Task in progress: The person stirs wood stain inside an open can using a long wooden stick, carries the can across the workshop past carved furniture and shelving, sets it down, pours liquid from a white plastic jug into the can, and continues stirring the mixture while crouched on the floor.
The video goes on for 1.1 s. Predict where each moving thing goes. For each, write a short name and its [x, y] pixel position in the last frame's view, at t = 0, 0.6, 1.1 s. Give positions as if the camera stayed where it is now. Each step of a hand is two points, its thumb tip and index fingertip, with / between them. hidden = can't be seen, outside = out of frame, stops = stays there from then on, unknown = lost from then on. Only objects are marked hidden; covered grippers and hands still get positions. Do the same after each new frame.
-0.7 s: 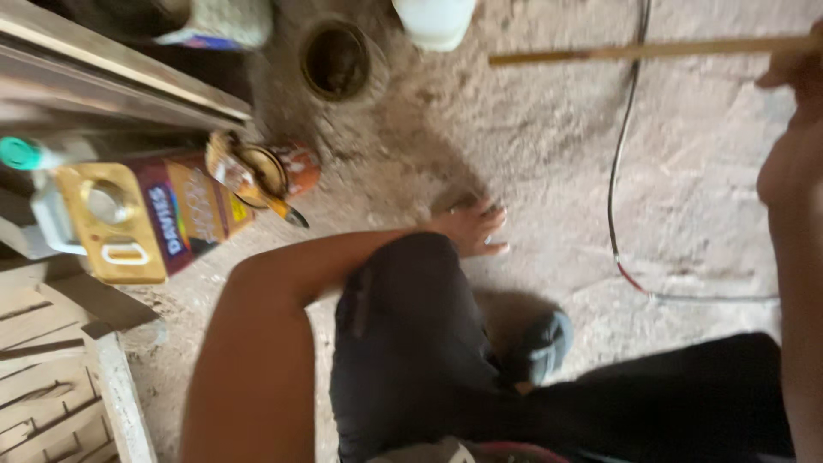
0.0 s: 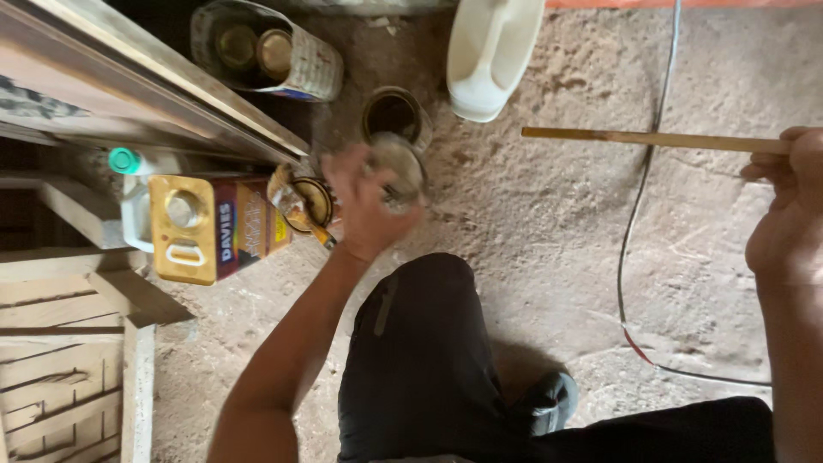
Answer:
long wooden stick: [669, 140] [619, 126] [393, 132]
round metal can lid: [396, 172] [393, 113] [382, 116]
left hand: [422, 192]/[397, 173] [423, 133]/[360, 83] [385, 144]/[345, 109]
right hand: [808, 164]/[780, 163] [642, 141]/[624, 145] [399, 159]/[377, 139]

